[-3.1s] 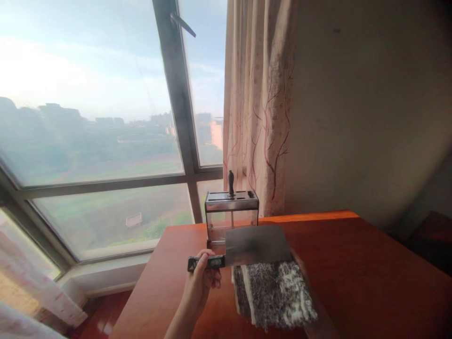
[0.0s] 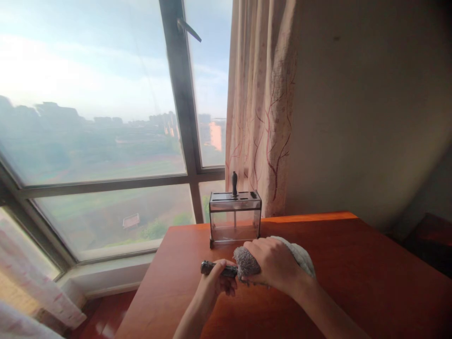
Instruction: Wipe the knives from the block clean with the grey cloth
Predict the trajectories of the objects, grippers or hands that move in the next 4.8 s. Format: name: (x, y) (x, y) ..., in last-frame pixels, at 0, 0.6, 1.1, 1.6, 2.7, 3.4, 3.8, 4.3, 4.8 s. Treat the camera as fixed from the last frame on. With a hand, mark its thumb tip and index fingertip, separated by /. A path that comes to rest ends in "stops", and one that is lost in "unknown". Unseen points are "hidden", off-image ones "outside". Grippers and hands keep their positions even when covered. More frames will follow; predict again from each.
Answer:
steel cleaver with dark handle: (233, 271) (246, 257) (234, 263) (247, 260) (239, 255) (237, 247) (235, 243) stops
fluffy grey cloth: (253, 261) (272, 251) (255, 253) (276, 255) (294, 271) (286, 268) (282, 269) (287, 268) (276, 262)
left hand: (226, 259)/(235, 268) (220, 256)/(230, 261) (223, 258)/(233, 261) (220, 257)/(230, 263) (213, 252)/(221, 262) (212, 250)/(220, 258) (212, 252)/(218, 256) (211, 251)/(219, 258) (208, 251)/(219, 254)
right hand: (244, 280)/(247, 256) (265, 267)/(262, 244) (249, 270)/(247, 247) (270, 266)/(269, 252) (279, 246)/(272, 236) (277, 235)/(272, 232) (274, 238)/(270, 238) (275, 238)/(271, 234) (273, 232)/(269, 232)

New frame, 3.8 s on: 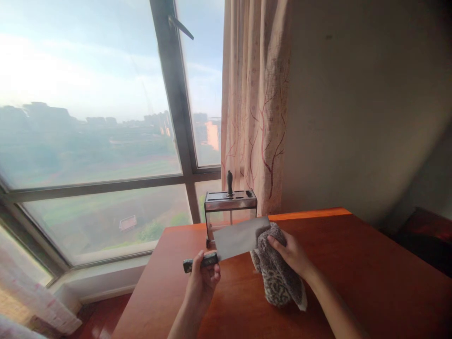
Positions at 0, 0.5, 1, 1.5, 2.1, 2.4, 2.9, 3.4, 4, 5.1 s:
steel cleaver with dark handle: (231, 243) (232, 245) (229, 244) (234, 241) (244, 238) (243, 240) (245, 240) (251, 236) (250, 235) (253, 237)
fluffy grey cloth: (277, 266) (282, 265) (271, 260) (264, 254) (248, 268) (255, 260) (269, 253) (242, 266) (240, 264) (244, 262)
left hand: (208, 252)/(214, 256) (206, 251)/(215, 258) (204, 251)/(215, 254) (214, 255)/(222, 258) (222, 257)/(234, 255) (222, 256)/(230, 257) (223, 256)/(229, 255) (225, 257)/(231, 250) (219, 253)/(215, 243) (229, 261)/(230, 255)
right hand: (269, 236)/(265, 237) (269, 236)/(267, 233) (268, 231)/(265, 231) (291, 238)/(270, 234) (253, 259)/(249, 253) (268, 245)/(261, 244) (281, 244)/(274, 238) (243, 263)/(245, 256) (252, 252)/(250, 247) (253, 261)/(254, 256)

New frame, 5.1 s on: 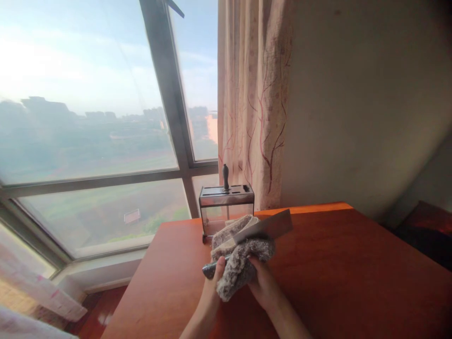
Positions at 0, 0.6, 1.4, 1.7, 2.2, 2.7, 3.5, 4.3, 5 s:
steel cleaver with dark handle: (250, 233) (244, 239) (251, 235) (247, 237) (239, 236) (239, 232) (227, 234) (219, 254) (221, 249)
fluffy grey cloth: (239, 258) (275, 241) (245, 258) (241, 255) (231, 255) (232, 247) (209, 252) (192, 253) (184, 248)
left hand: (224, 257)/(226, 251) (213, 251)/(217, 247) (225, 257)/(227, 243) (221, 256)/(225, 243) (207, 252)/(214, 243) (194, 248)/(206, 243) (203, 255)/(204, 240) (184, 245)/(188, 238) (177, 243)/(181, 233)
right hand: (249, 257)/(249, 252) (287, 237)/(286, 230) (255, 251)/(252, 245) (252, 253)/(253, 245) (255, 261)/(259, 238) (258, 250)/(263, 234) (241, 261)/(239, 245) (232, 268)/(229, 276) (250, 257)/(241, 263)

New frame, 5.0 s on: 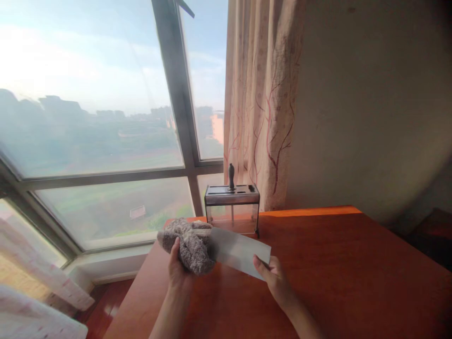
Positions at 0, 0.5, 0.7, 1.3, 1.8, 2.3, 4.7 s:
steel cleaver with dark handle: (225, 248) (227, 257) (233, 264) (227, 264) (217, 254) (218, 272) (243, 239)
fluffy grey cloth: (189, 245) (202, 246) (203, 247) (198, 250) (193, 250) (188, 250) (186, 251)
left hand: (182, 240)/(185, 230) (198, 239)/(201, 231) (198, 240)/(204, 231) (196, 244)/(198, 241) unknown
right hand: (254, 257)/(245, 262) (243, 272)/(237, 275) (242, 275)/(232, 265) (239, 277)/(234, 288) (242, 268)/(238, 285) (237, 288)/(228, 289) (274, 247)/(270, 248)

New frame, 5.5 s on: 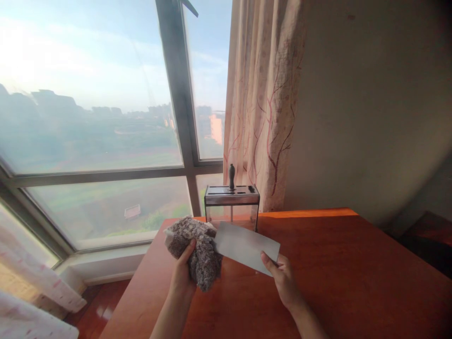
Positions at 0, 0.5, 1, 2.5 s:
fluffy grey cloth: (196, 251) (189, 250) (205, 255) (210, 255)
left hand: (197, 243)/(199, 238) (189, 241)/(192, 234) (206, 246)/(210, 243) (211, 246)/(211, 241)
right hand: (263, 255)/(254, 254) (263, 255)/(254, 253) (257, 260)/(252, 267) (251, 262)/(247, 270)

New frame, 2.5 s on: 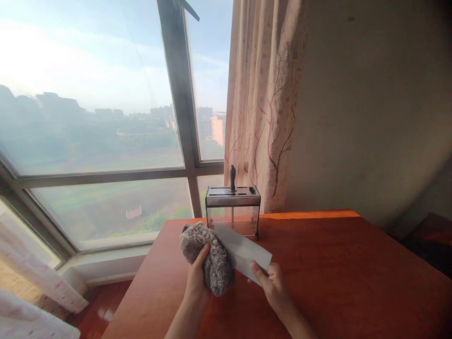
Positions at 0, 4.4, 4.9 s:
fluffy grey cloth: (210, 256) (187, 253) hidden
left hand: (211, 247)/(212, 242) (187, 248)/(186, 245) unknown
right hand: (252, 263)/(248, 271) (259, 259)/(253, 262) (262, 253)/(257, 254)

